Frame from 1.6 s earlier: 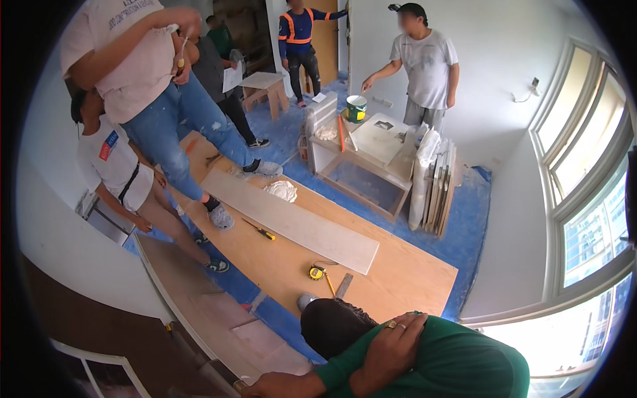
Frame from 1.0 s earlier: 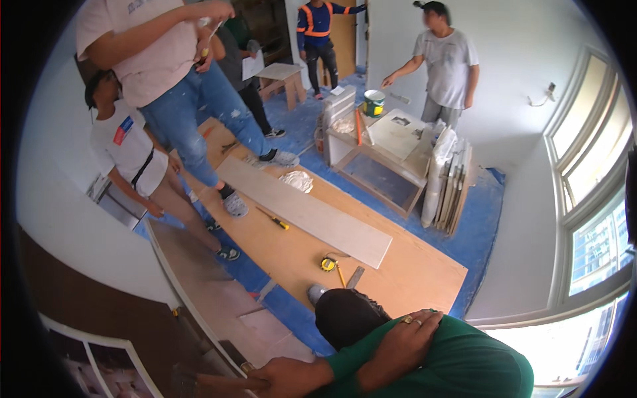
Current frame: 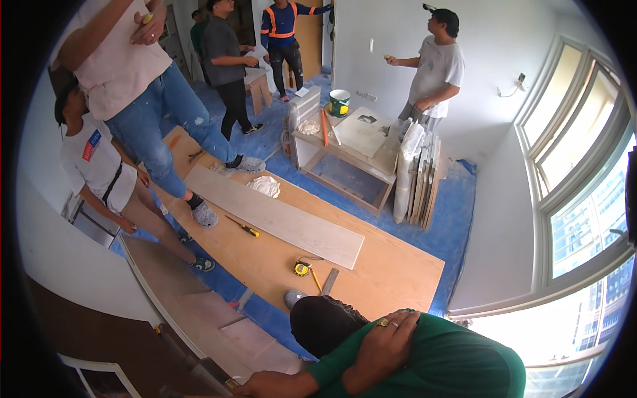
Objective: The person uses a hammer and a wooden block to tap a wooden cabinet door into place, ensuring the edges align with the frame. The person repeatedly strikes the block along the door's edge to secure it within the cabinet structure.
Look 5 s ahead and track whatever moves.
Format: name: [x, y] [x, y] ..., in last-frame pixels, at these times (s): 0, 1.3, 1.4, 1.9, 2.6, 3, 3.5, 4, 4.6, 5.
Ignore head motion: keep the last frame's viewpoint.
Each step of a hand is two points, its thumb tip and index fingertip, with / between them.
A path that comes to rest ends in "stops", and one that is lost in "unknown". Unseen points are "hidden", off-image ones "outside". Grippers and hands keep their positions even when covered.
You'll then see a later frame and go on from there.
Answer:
claw hammer with wooden handle: hidden outside outside [210, 393] [180, 343] [182, 347] [183, 345] [183, 340] stops
chisel with wooden handle: [231, 384] [231, 387] [231, 388] [218, 374] [194, 330] [192, 333] [191, 332] [192, 327] stops
left hand: [411, 328]/[417, 312] [421, 327]/[423, 307] [418, 326]/[419, 307] [406, 312]/[406, 295] [375, 297]/[375, 280] [373, 287]/[372, 270] [370, 283]/[369, 265] [366, 283]/[365, 266] [361, 279]/[359, 266] [368, 282]/[365, 269]
right hand: outside outside outside outside/[239, 391] [208, 358]/[205, 350] [209, 360]/[207, 352] [207, 357]/[205, 350] [206, 353]/[206, 345] [203, 347]/[201, 339] [202, 348]/[201, 340]

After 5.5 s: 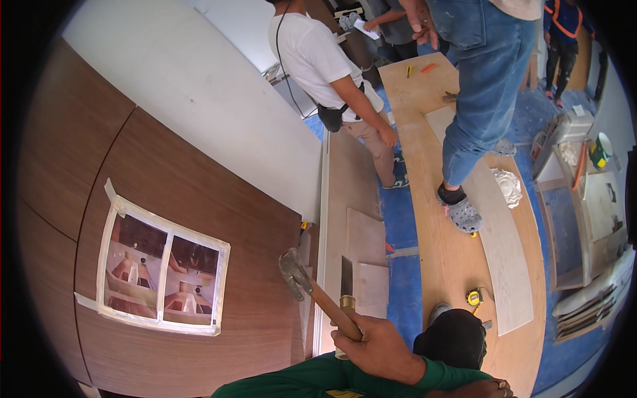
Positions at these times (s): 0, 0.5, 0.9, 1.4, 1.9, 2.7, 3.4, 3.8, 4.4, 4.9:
claw hammer with wooden handle: [327, 304] [330, 304] [335, 299] [334, 300] [334, 298] [340, 299] [329, 300] [321, 319] [325, 322] [346, 293]
chisel with wooden handle: [346, 300] [349, 299] [354, 294] [354, 295] [354, 293] [357, 293] [355, 298] [347, 317] [341, 315] [362, 289]
left hand: outside outside outside/[517, 396] outside/[518, 394] outside/[522, 389] outside/[524, 386] outside outside outside/[520, 388] [514, 388]/[527, 370]
right hand: [335, 337]/[339, 323] [337, 336]/[341, 321] [343, 330]/[346, 317] [343, 330]/[347, 317] [343, 330]/[347, 316] [347, 328]/[349, 315] [338, 335]/[340, 324] [334, 353]/[336, 341] [333, 354]/[335, 342] [354, 325]/[353, 313]

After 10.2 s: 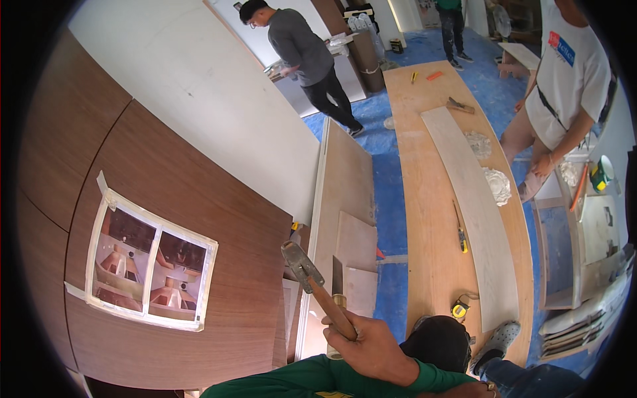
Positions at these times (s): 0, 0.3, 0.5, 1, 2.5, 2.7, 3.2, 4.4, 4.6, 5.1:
claw hammer with wooden handle: [326, 301] [328, 303] [350, 288] [300, 335] outside outside outside [305, 391] [300, 394] [303, 396]
chisel with wooden handle: [338, 300] [332, 299] [336, 299] hidden [113, 376] [101, 368] [91, 357] [72, 338] stops
left hand: outside/[506, 396] outside/[506, 386] outside/[497, 389] [277, 373]/[281, 342] [122, 382]/[97, 362] [104, 369]/[88, 357] [87, 358]/[85, 345] [69, 337]/[78, 339] [69, 340]/[79, 341] [69, 342]/[79, 341]
right hand: [327, 334]/[331, 327] [329, 332]/[329, 321] [338, 322]/[335, 315] [299, 370]/[300, 357] outside/[301, 397] outside/[307, 397] outside/[319, 396] outside/[307, 393] outside/[301, 396] outside/[303, 396]

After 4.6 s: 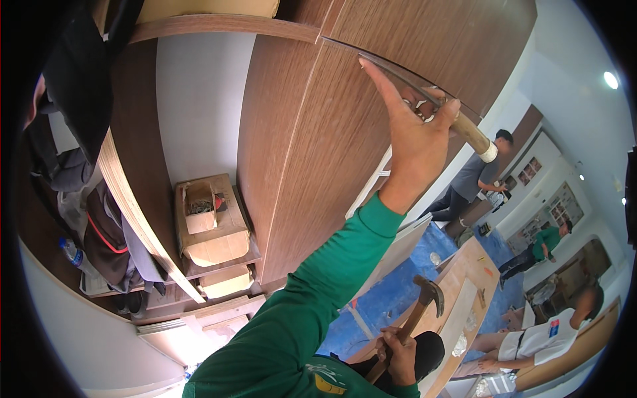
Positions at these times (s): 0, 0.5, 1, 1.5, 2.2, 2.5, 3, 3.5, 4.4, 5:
claw hammer with wooden handle: [406, 328] [408, 330] [430, 324] [478, 297] [476, 271] [476, 271] [488, 291] [503, 303] [472, 308] [445, 301]
chisel with wooden handle: [440, 105] [439, 107] [458, 109] [457, 100] [450, 96] [447, 93] [446, 92] [444, 91] [452, 104] [453, 116]
left hand: [454, 110]/[364, 68] [453, 109]/[363, 67] [458, 93]/[369, 72] [452, 81]/[374, 68] [439, 77]/[375, 58] [433, 73]/[394, 48] [430, 73]/[393, 54] [428, 71]/[382, 54] [445, 87]/[389, 58] [451, 98]/[356, 69]
right hand: [387, 334]/[382, 332] [389, 335]/[384, 333] [446, 326]/[413, 317] [481, 306]/[462, 289] [477, 278]/[458, 263] [475, 277]/[456, 263] [490, 301]/[469, 277] [509, 316]/[482, 285] [473, 314]/[450, 308] [446, 307]/[425, 312]

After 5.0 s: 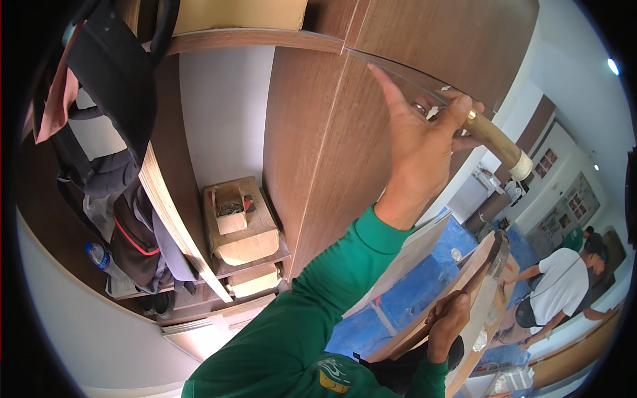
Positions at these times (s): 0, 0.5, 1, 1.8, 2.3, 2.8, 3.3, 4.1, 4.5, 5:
claw hammer with wooden handle: [466, 290] [461, 286] [489, 280] [487, 284] [480, 264] [483, 258] [483, 262] [486, 249] [487, 249] [471, 321]
chisel with wooden handle: [466, 115] [464, 105] [462, 98] [456, 93] [454, 92] [449, 94] [449, 97] [445, 91] [440, 91] [477, 158]
left hand: [463, 100]/[376, 75] [462, 91]/[381, 66] [454, 78]/[385, 57] [439, 74]/[395, 47] [437, 72]/[396, 50] [431, 74]/[406, 56] [432, 74]/[405, 54] [430, 72]/[394, 49] [424, 69]/[411, 54] [482, 150]/[411, 99]
right hand: [467, 295]/[448, 301] [463, 290]/[446, 296] [491, 287]/[471, 278] [489, 296]/[469, 279] [479, 276]/[461, 264] [478, 267]/[460, 259] [477, 270]/[459, 267] [468, 255]/[458, 252] [474, 250]/[462, 264] [475, 321]/[454, 326]

